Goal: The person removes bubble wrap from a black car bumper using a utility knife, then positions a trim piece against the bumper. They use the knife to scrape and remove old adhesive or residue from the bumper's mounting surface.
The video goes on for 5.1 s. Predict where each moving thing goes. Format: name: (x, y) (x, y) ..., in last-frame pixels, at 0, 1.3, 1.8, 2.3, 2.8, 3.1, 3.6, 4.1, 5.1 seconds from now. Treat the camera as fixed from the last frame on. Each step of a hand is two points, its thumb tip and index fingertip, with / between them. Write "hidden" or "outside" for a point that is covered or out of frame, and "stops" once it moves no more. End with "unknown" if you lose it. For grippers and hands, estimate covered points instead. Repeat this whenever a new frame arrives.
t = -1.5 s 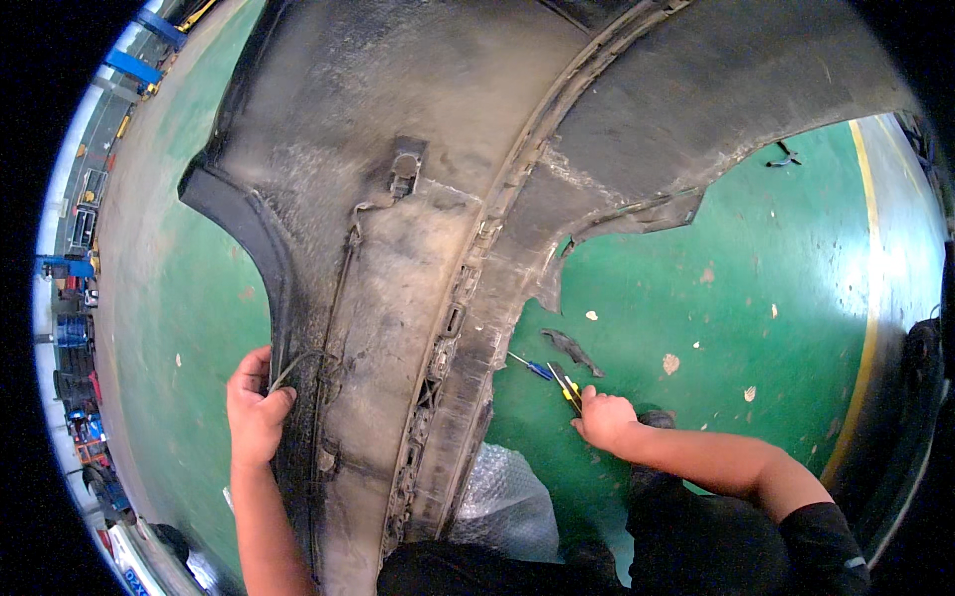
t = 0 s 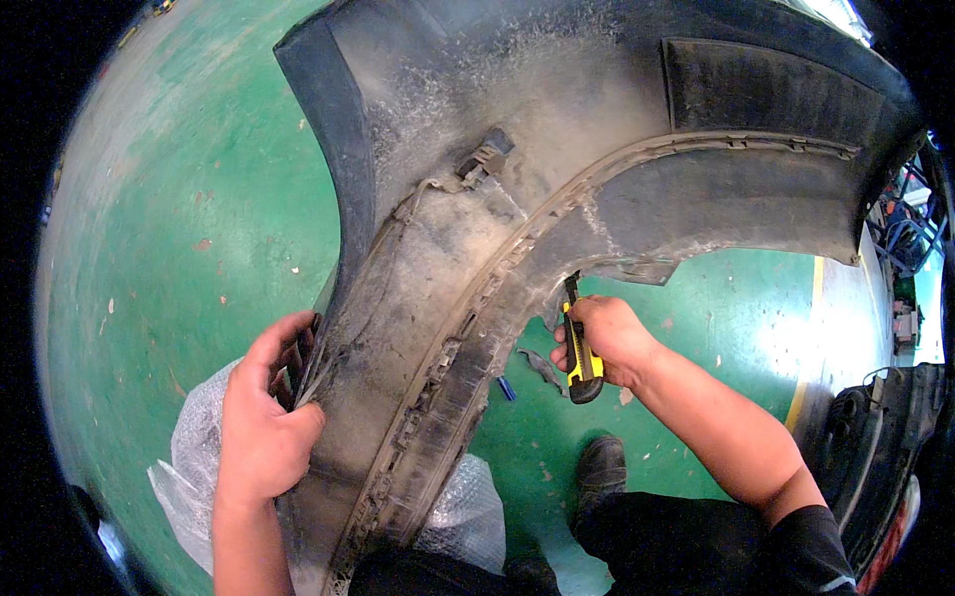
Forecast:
yellow and black utility knife: (579, 350) (570, 355) (567, 349) (587, 326) (563, 344) (567, 354) (564, 364) (605, 333) (564, 346)
broken black plastic bumper fragment: (554, 308) hidden hidden hidden hidden hidden hidden (534, 322) hidden
right hand: (571, 310)/(565, 314) (560, 313)/(559, 319) (552, 311)/(553, 315) (561, 296)/(554, 300) (549, 306)/(547, 311) (555, 314)/(554, 320) (552, 321)/(552, 328) (573, 307)/(566, 314) (549, 307)/(546, 311)

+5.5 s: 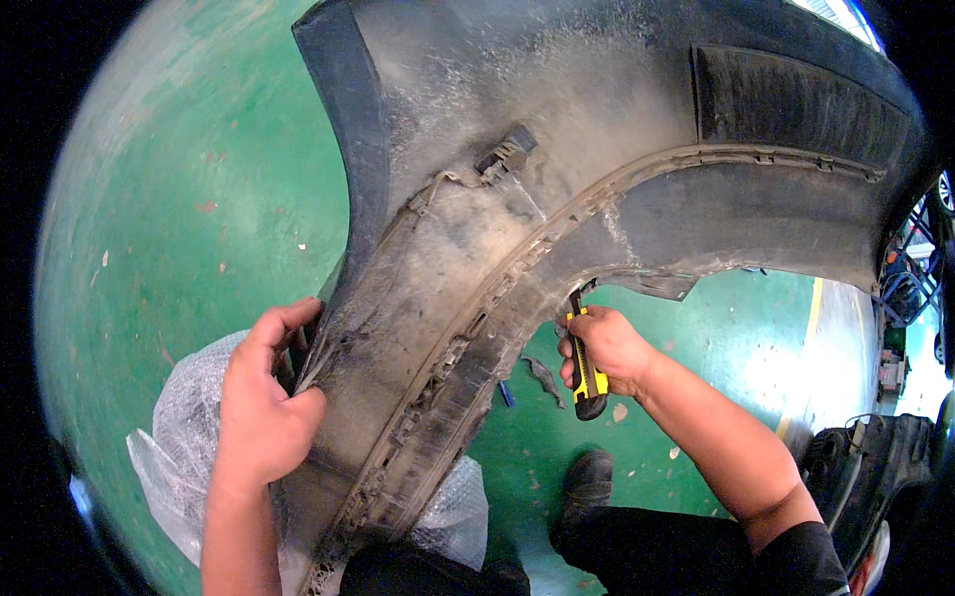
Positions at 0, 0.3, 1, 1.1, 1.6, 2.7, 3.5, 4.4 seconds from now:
yellow and black utility knife: (585, 362) (589, 364) (583, 357) (606, 347) (579, 354) (599, 352) (596, 372) (566, 376)
left hand: (306, 388)/(310, 314) (307, 389)/(312, 314) (304, 415)/(316, 325) (309, 419)/(320, 330) (309, 408)/(313, 328) (311, 390)/(317, 313) (305, 371)/(309, 306) (305, 392)/(309, 319)
right hand: (566, 322)/(565, 327) (569, 325)/(567, 330) (561, 319)/(559, 325) (578, 315)/(571, 321) (559, 318)/(555, 321) (570, 324)/(564, 329) (577, 338)/(576, 344) (548, 336)/(548, 344)

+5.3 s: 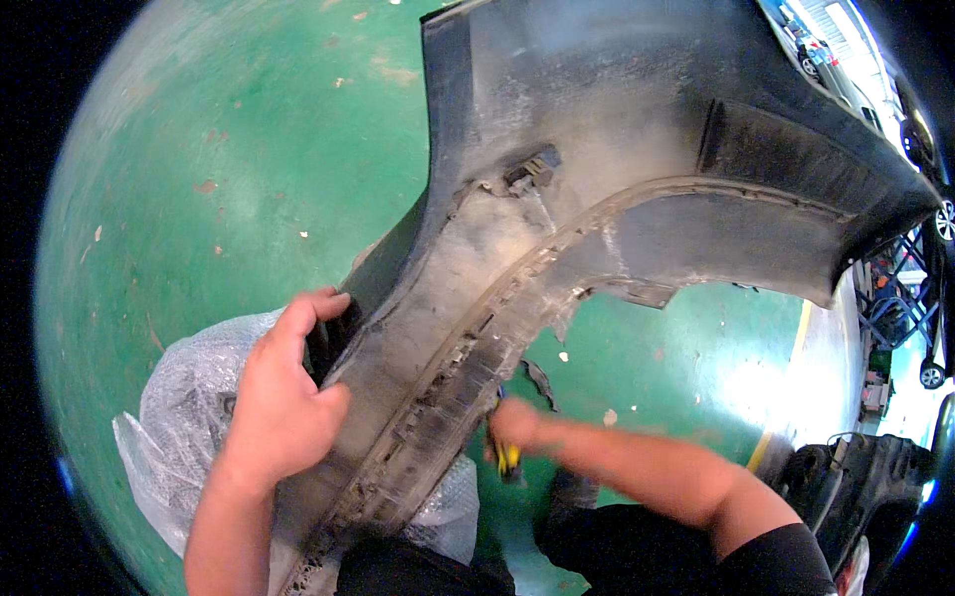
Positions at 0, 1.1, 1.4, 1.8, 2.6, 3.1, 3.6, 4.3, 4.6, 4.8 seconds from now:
dusty black car bumper: (551, 238) (492, 223) (507, 226) (503, 228) (513, 232) (526, 233) (526, 232) (524, 235) (524, 236) (531, 233)
yellow and black utility knife: (507, 450) (573, 399) stops
broken black plastic bumper fragment: (564, 319) (516, 303) (518, 308) (533, 319) (561, 372) (517, 371) stops
left hand: (323, 385)/(334, 303) (261, 345)/(279, 280) (275, 344)/(297, 283) (270, 342)/(291, 286) (274, 342)/(294, 286) (278, 342)/(298, 288) (281, 350)/(300, 292) (282, 349)/(298, 293) (276, 342)/(291, 286) (282, 331)/(299, 281)
right hand: (493, 430)/(499, 429) (549, 305)/(527, 323) (533, 322)/(532, 334) (552, 337)/(558, 334) (570, 386)/(565, 372) (583, 354)/(577, 345) (571, 292)/(552, 295) (574, 335)/(578, 331) (590, 424)/(607, 399) (595, 421)/(606, 404)

